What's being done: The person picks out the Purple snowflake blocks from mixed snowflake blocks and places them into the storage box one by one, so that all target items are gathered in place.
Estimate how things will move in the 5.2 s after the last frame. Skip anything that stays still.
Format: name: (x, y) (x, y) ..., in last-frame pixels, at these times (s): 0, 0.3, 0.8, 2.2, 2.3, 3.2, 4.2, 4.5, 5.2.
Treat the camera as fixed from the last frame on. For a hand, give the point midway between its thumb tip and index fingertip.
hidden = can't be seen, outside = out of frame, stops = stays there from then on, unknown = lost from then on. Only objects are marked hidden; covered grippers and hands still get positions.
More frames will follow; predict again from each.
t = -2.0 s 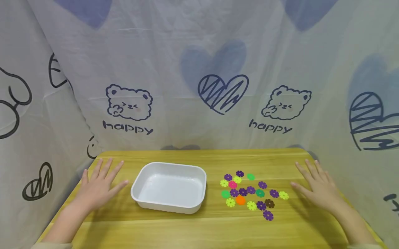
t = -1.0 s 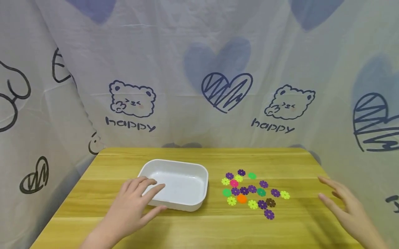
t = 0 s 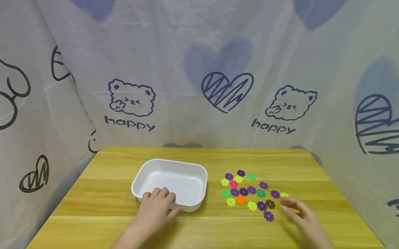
purple snowflake block: (269, 216) (269, 216) (269, 216) (272, 216) (273, 216) (253, 185) (202, 171) (187, 166) (165, 176)
right hand: (277, 198) (270, 202) (264, 210) (268, 210) (268, 209) (250, 180) (202, 165) (188, 161) (167, 171)

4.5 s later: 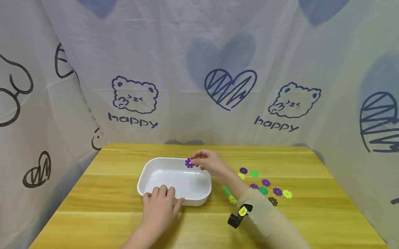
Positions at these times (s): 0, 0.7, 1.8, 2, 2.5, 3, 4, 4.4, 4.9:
purple snowflake block: (190, 163) (168, 173) (161, 176) stops
right hand: (191, 158) (170, 168) (179, 168) (190, 164) (219, 162) (242, 175) (258, 198) (259, 199) (257, 193)

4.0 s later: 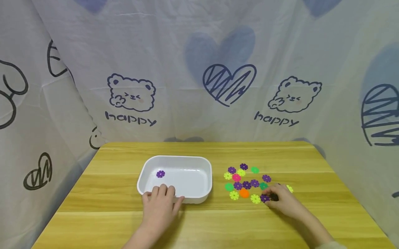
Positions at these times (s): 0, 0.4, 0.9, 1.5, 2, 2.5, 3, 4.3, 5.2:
purple snowflake block: (265, 199) (265, 198) (263, 194) (245, 177) (217, 168) (194, 162) (178, 170) (171, 175) (171, 175)
right hand: (259, 195) (259, 195) (257, 189) (239, 173) (214, 164) (192, 158) (178, 165) (184, 166) (230, 166)

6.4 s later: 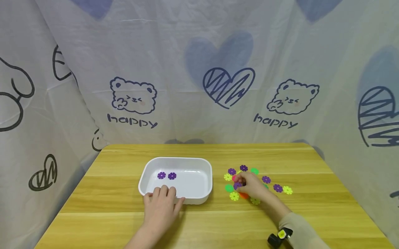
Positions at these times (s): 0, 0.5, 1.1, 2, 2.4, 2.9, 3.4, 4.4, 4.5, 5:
purple snowflake block: (238, 186) (240, 185) (229, 167) (185, 170) (180, 177) stops
right hand: (233, 183) (234, 181) (224, 163) (185, 165) (181, 173) (182, 170) (193, 155) (238, 168) (240, 172) (242, 183)

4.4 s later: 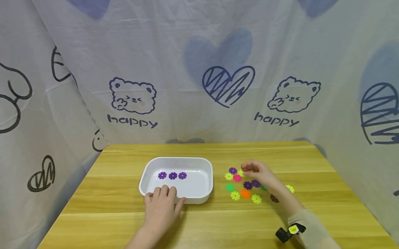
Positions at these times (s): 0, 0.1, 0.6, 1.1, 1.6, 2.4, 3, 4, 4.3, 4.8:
purple snowflake block: (247, 185) (247, 185) (247, 185) (248, 185) (239, 175) (204, 161) (190, 176) stops
right hand: (239, 168) (241, 171) (243, 182) (243, 180) (236, 168) (202, 157) (190, 168) (199, 159) (214, 158) (246, 164)

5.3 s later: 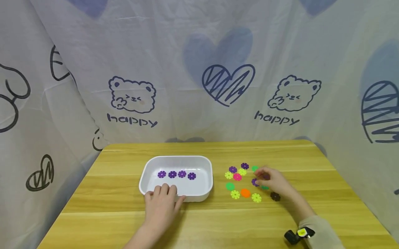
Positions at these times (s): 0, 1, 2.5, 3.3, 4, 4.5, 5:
purple snowflake block: (256, 182) (257, 181) (197, 163) (169, 180) (165, 184) stops
right hand: (251, 175) (249, 176) (194, 159) (171, 176) (173, 175) (194, 162) (222, 156)

